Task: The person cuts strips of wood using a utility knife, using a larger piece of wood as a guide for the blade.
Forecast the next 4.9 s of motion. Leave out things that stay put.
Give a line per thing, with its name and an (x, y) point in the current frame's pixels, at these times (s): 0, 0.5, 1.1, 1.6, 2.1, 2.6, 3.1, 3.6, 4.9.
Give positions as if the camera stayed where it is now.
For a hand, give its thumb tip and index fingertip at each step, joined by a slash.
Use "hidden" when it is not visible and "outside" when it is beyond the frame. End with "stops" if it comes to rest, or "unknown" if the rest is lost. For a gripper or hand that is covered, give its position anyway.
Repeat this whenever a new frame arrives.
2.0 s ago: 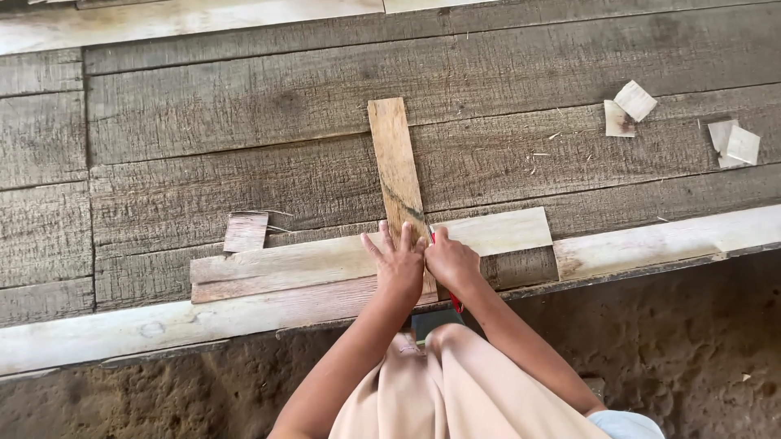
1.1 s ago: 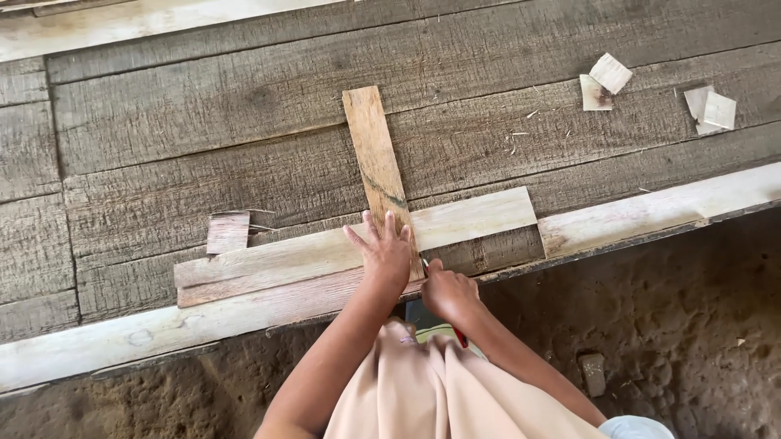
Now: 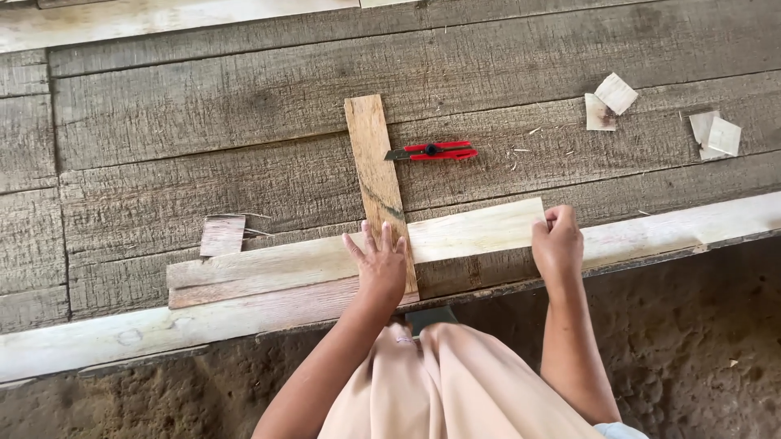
red utility knife: (433, 151) (433, 151) (421, 154) (489, 222) (466, 236) (473, 201) (480, 164) (496, 150) (496, 150)
short pale veneer piece: (476, 230) (493, 227) (519, 200) (519, 200) (517, 198) (517, 196) (515, 204) (509, 198) (489, 226)
left hand: (387, 264)/(400, 243) (386, 272)/(403, 245) (394, 275)/(403, 245) (428, 227)/(430, 197) (535, 232)/(496, 229) (528, 224)/(499, 227) (432, 263)/(421, 220) (470, 243)/(455, 206) (415, 236)/(400, 212)
right hand: (536, 226)/(544, 222) (553, 215)/(559, 210) (430, 169)/(432, 151) (483, 236)/(492, 230) (476, 272)/(480, 270) (476, 287)/(484, 281) (491, 186)/(484, 158) (489, 212)/(486, 213) (552, 204)/(553, 178)

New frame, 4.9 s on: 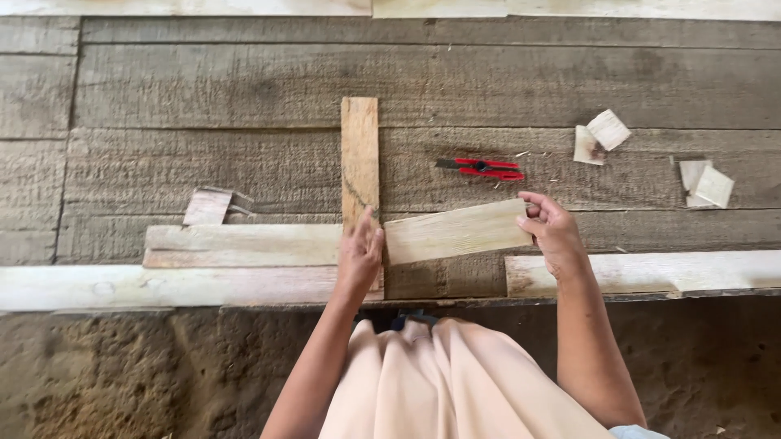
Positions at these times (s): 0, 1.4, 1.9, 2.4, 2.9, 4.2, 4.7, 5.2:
short pale veneer piece: (456, 232) (444, 275) stops
left hand: (381, 229)/(372, 205) (388, 281)/(387, 257) (386, 283)/(386, 259) (388, 289)/(387, 258) (384, 289)/(387, 261) (434, 299)/(445, 265) (467, 299)/(480, 274) (478, 306)/(482, 275)
right hand: (521, 220)/(527, 195) (502, 282)/(504, 258) (502, 280)/(503, 259) (504, 276)/(505, 258) (504, 276)/(503, 259) (501, 285)/(500, 261) (507, 274)/(513, 264) (507, 269)/(509, 262)

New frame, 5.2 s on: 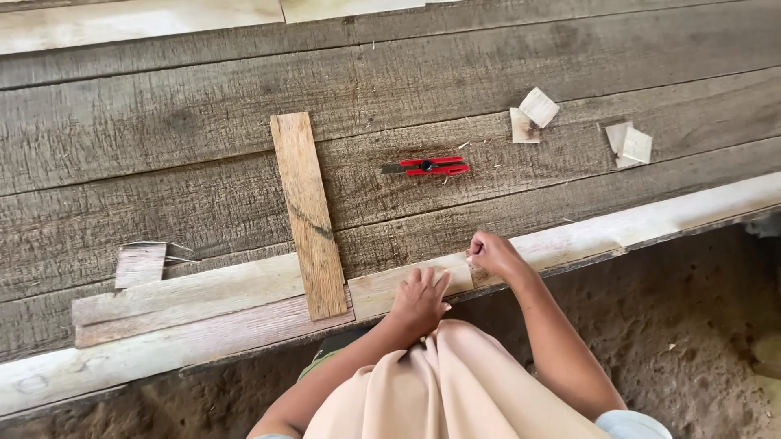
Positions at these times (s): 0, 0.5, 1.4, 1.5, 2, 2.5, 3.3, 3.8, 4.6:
red utility knife: (427, 166) (423, 165) (493, 248) (491, 248) (492, 248) (491, 252) (501, 249) (498, 243) (492, 249)
left hand: (449, 308)/(448, 275) (456, 280)/(448, 276) (487, 273)/(477, 262) (490, 273)/(477, 261) (489, 275)/(479, 260) (488, 274)/(480, 261) (504, 269)/(483, 266) stops
right hand: (470, 264)/(471, 257) (434, 178)/(429, 153) (524, 248)/(490, 244) (524, 247)/(489, 244) (528, 246)/(490, 243) (532, 246)/(490, 247) (542, 242)/(501, 244) (542, 238)/(501, 239) (534, 247)/(492, 245)

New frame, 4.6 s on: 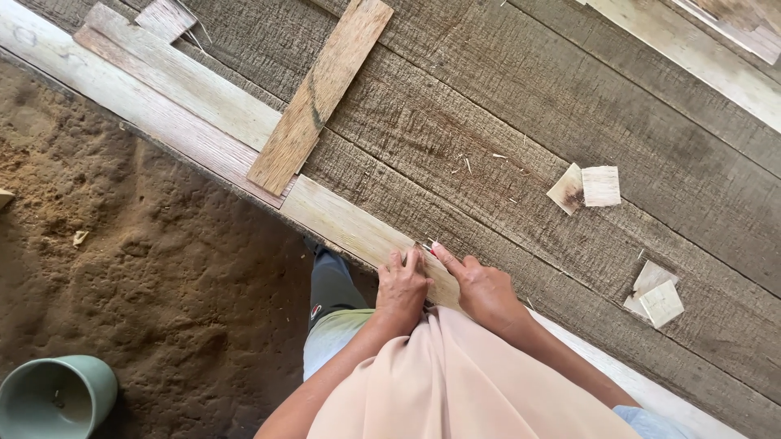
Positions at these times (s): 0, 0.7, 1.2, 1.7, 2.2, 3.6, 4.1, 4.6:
red utility knife: (432, 249) (444, 259) (473, 273) (458, 236) (479, 246) (375, 99) (324, 106) (324, 106)
brown wooden guide board with dark streak: (320, 95) (320, 95) (320, 95) (320, 95) (320, 95) (332, 85) (322, 81) (370, 84)
short pale veneer piece: (354, 228) (354, 226) (356, 225) (358, 225) (356, 226) (336, 204) stops
left hand: (430, 284)/(417, 257) (431, 281)/(418, 258) (430, 279)/(417, 257) (428, 279)/(420, 255) (423, 268)/(420, 264) (255, 124)/(258, 71) (234, 33)/(270, 1) outside
right hand: (469, 280)/(436, 247) (484, 286)/(448, 256) (513, 300)/(478, 273) (440, 249)/(463, 241) (483, 258)/(478, 245) (368, 115)/(381, 98) (323, 24)/(341, 12) outside

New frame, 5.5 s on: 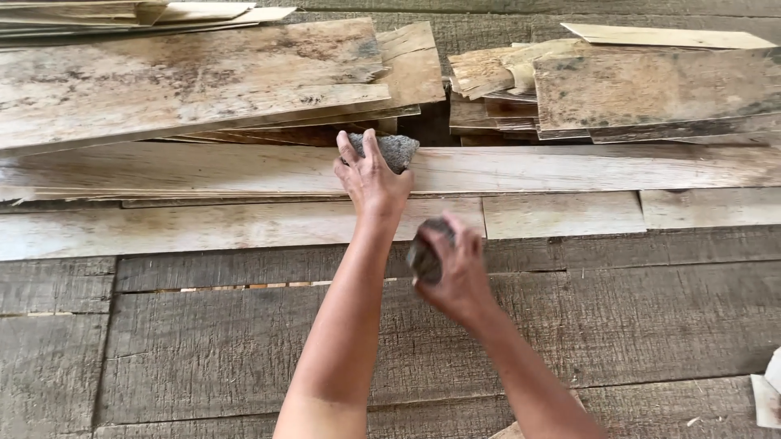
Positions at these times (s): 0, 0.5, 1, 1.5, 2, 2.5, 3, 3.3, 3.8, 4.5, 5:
brown wooden guide board with dark streak: (512, 432) (512, 432) (512, 432) (512, 432) (512, 432) (512, 432) (512, 432) (512, 432) (512, 432) outside outside
angular gray stone: (388, 152) (368, 144) (358, 133) (382, 146) (386, 157) (378, 169) stops
oval gray stone: (430, 250) (428, 273) (428, 273) (422, 264) (447, 161) (443, 177) stops
long pale veneer strip: (433, 169) (433, 169) (424, 207) (417, 334) (417, 334) (423, 335) (316, 414) outside outside outside outside
left hand: (406, 177)/(369, 134) (389, 172)/(343, 126) (381, 161)/(325, 104) (396, 174)/(358, 122) (402, 182)/(370, 137) (410, 339)/(405, 281) (413, 380)/(407, 378) outside outside outside outside
right hand: (418, 282)/(424, 229) (436, 198)/(430, 154) (451, 246)/(448, 191) (395, 298)/(416, 243) (426, 188)/(453, 138) (473, 349)/(468, 308) outside outside outside outside outside

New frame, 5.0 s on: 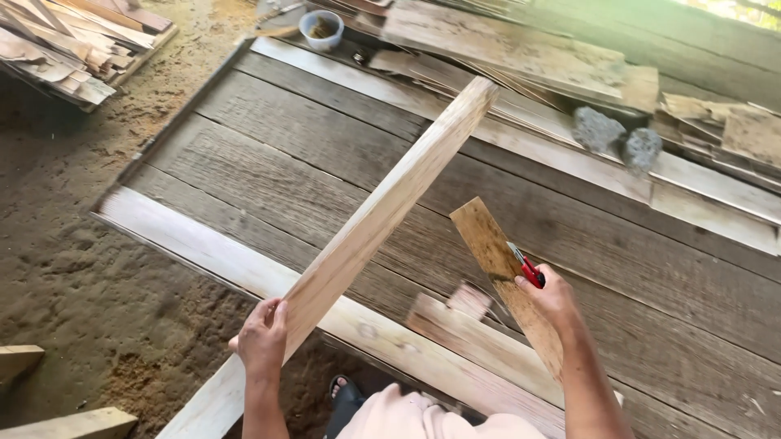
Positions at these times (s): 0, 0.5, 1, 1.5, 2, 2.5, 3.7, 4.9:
red utility knife: (530, 271) (455, 237) (520, 213) (565, 261) (539, 278) (563, 259) (489, 265) (483, 254)
brown wooden guide board with dark streak: (519, 290) (449, 254) (503, 219) (548, 264) (521, 274) (542, 255) (415, 223) (411, 221)
long pale veneer strip: (311, 299) (224, 287) (218, 241) (238, 170) (294, 150) (301, 162) (288, 160) (288, 160)
left hand: (283, 306)/(284, 304) (205, 294)/(210, 298) (203, 223)/(202, 247) (248, 148)/(238, 156) (406, 226)/(415, 191) (406, 249)/(410, 222) (408, 250)/(421, 226) (408, 246)/(418, 224)
right hand: (517, 279)/(525, 280) (453, 248)/(466, 254) (507, 215)/(515, 222) (550, 263)/(557, 278) (521, 284)/(531, 294) (545, 262)/(558, 272) (476, 277)/(498, 272) (470, 265)/(494, 262)

